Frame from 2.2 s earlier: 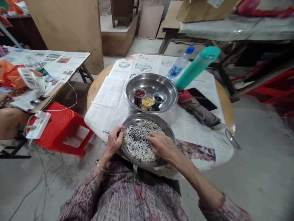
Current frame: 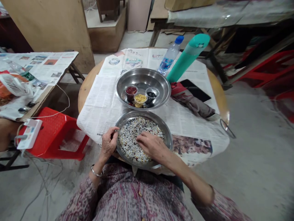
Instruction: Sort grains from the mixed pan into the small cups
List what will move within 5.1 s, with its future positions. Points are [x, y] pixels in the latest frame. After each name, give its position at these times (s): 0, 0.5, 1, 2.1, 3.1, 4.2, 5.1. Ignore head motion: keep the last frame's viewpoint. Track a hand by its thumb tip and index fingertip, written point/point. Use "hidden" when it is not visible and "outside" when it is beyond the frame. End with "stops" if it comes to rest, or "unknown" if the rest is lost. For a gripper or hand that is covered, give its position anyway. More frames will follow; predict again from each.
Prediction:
yellow grain: hidden hidden hidden hidden [142, 134] [135, 94] [130, 92]
right hand: [139, 142]/[138, 143] [146, 135]/[143, 131] [143, 137]/[139, 139] [144, 130]/[140, 126] [146, 136]/[141, 136] [135, 93]/[133, 94] [130, 91]/[127, 92]

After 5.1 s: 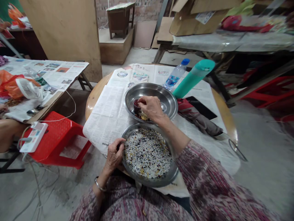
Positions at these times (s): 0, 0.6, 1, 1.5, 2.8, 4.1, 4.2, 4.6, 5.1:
left hand: [123, 144]/[126, 142] [122, 143]/[125, 141] [139, 146]/[140, 138] [157, 165]/[161, 165] [162, 149]/[165, 138] [158, 157]/[163, 148] [159, 156]/[164, 154] [139, 153]/[138, 147] [149, 146]/[157, 146]
right hand: [140, 104]/[136, 104] [149, 141]/[146, 141] [163, 155]/[158, 153] [170, 157]/[166, 152] [171, 156]/[164, 153] [171, 156]/[164, 154] stops

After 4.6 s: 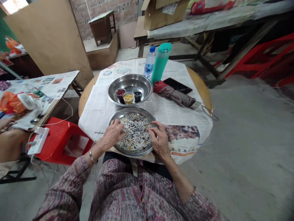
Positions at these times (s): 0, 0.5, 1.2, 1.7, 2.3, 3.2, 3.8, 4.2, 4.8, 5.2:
yellow grain: hidden hidden hidden hidden hidden [132, 131] [127, 98] [127, 98] hidden hidden
left hand: [125, 134]/[124, 130] [133, 126]/[139, 125] [116, 125]/[123, 125] [114, 120]/[117, 117] [114, 121]/[117, 118] [119, 125]/[124, 122] [124, 128]/[128, 126] [124, 128]/[129, 126] [124, 127]/[128, 125] [122, 125]/[127, 123]
right hand: [150, 130]/[146, 131] [150, 130]/[146, 131] [147, 131]/[144, 130] [126, 135]/[126, 135] [137, 129]/[136, 130] [133, 130]/[132, 132] [127, 98]/[126, 98] [127, 97]/[126, 98] [136, 141]/[135, 144] [138, 128]/[135, 125]

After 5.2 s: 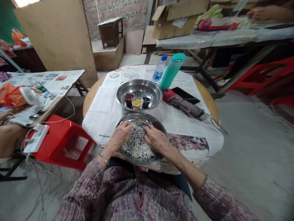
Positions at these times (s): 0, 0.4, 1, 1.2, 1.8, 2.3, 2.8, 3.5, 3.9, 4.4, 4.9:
left hand: [129, 129]/[135, 128] [123, 126]/[132, 122] [126, 127]/[134, 125] [127, 127]/[134, 126] [127, 127]/[134, 126] [127, 127]/[134, 127] [128, 126]/[133, 125] [142, 155]/[149, 149] [147, 140]/[150, 128] [143, 143]/[146, 145] [143, 134]/[145, 134]
right hand: [146, 134]/[143, 131] [123, 143]/[122, 139] [139, 152]/[135, 152] [139, 137]/[137, 138] [140, 143]/[136, 145] [144, 137]/[140, 137] [131, 142]/[127, 142] [157, 137]/[149, 135] [158, 136]/[155, 137] [159, 134]/[156, 135] [159, 134]/[156, 135]

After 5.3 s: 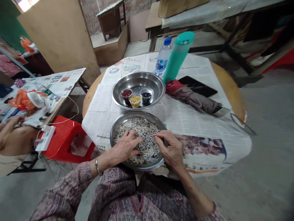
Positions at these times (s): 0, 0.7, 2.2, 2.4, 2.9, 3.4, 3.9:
left hand: [139, 151]/[142, 141] [135, 132]/[136, 123] [135, 99]/[136, 101] [134, 99]/[135, 102] [139, 108]/[142, 110] [138, 137]/[139, 139] [134, 148]/[138, 143]

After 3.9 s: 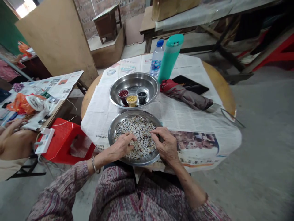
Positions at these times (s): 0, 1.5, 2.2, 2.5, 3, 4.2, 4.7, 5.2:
left hand: [133, 146]/[136, 141] [138, 139]/[143, 140] [135, 139]/[139, 127] [140, 138]/[144, 138] [128, 146]/[131, 144] [138, 142]/[148, 140] [126, 148]/[125, 145] [136, 133]/[140, 130]

